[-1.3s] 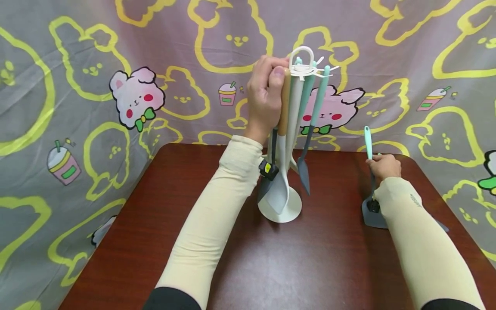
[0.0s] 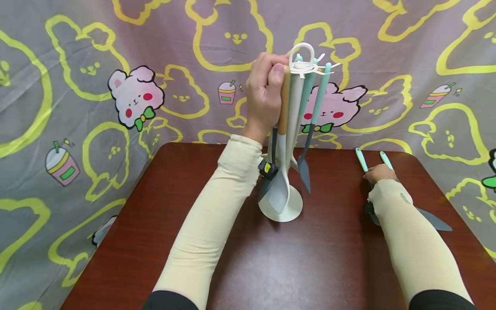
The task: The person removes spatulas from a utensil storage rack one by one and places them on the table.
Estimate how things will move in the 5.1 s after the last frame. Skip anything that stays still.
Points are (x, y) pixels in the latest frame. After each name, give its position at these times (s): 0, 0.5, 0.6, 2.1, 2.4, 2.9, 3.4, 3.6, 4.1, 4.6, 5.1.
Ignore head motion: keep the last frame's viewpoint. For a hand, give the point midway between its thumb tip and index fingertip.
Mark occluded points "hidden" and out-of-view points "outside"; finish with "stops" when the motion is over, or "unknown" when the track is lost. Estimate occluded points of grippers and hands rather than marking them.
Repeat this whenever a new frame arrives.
right hand: (369, 175) (369, 175) (369, 175) (371, 178) (373, 169) (367, 155) (352, 133) (346, 127) (331, 122) (323, 120) (315, 121)

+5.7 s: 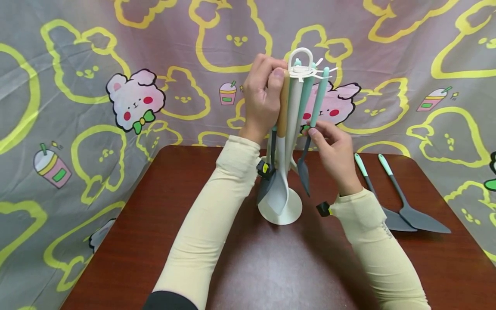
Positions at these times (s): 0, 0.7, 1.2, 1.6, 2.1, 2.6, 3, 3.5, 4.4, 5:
dark gray spatula with mint handle: (311, 133) (311, 133) (313, 132) (313, 133) (314, 131) (316, 130) (316, 129) (318, 128) (324, 127) (328, 129)
right hand: (309, 127) (308, 128) (310, 128) (310, 127) (311, 126) (312, 125) (314, 124) (315, 123) (321, 122) (324, 123)

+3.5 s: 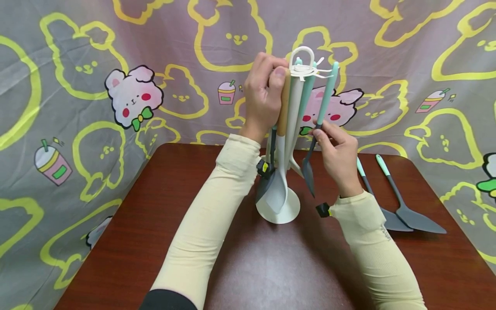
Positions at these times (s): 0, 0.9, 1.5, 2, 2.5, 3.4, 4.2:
dark gray spatula with mint handle: (318, 129) (324, 128) (327, 131) (328, 133) (334, 132) (346, 143) (340, 169)
right hand: (314, 124) (321, 123) (324, 125) (326, 127) (333, 125) (344, 132) (337, 157)

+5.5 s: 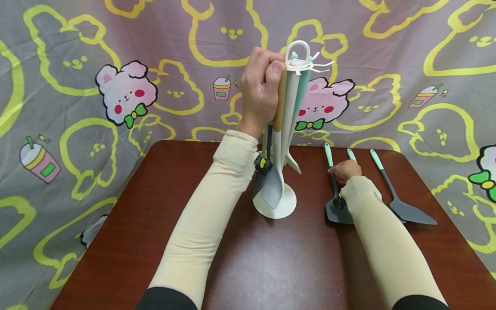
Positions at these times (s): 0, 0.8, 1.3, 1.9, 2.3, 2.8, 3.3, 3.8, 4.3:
right hand: (331, 173) (331, 177) (332, 176) (333, 165) (327, 139) (316, 116) (310, 115) (307, 111) (299, 105)

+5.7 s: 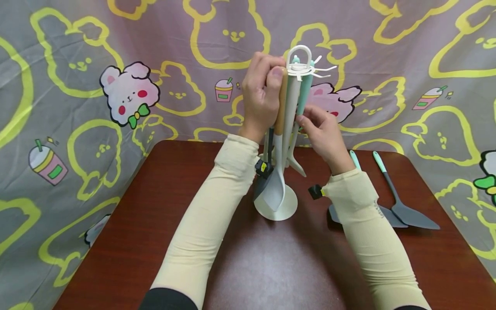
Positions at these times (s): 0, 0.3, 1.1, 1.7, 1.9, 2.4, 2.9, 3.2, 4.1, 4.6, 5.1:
white spatula with mint handle: (298, 121) (298, 122) (301, 121) (303, 121) (304, 121) (306, 120) (306, 120) (308, 119) (314, 119) (318, 121) (322, 123)
right hand: (295, 115) (295, 115) (297, 114) (299, 112) (300, 111) (302, 110) (302, 109) (304, 108) (311, 107) (314, 109) (318, 113)

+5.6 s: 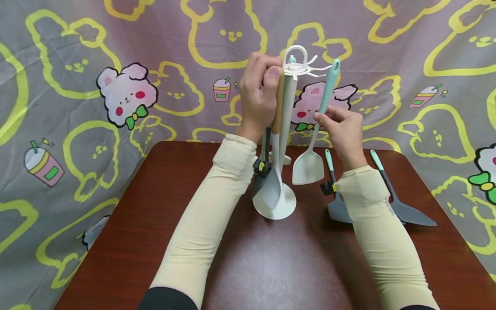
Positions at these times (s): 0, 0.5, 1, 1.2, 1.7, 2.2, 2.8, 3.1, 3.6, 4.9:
white spatula with mint handle: (319, 123) (319, 127) (315, 141) (312, 147) (308, 160) (308, 169) (306, 175) (305, 178) (305, 181) (304, 183)
right hand: (316, 112) (316, 113) (313, 124) (311, 130) (306, 142) (305, 152) (304, 157) (303, 160) (303, 168) (307, 159)

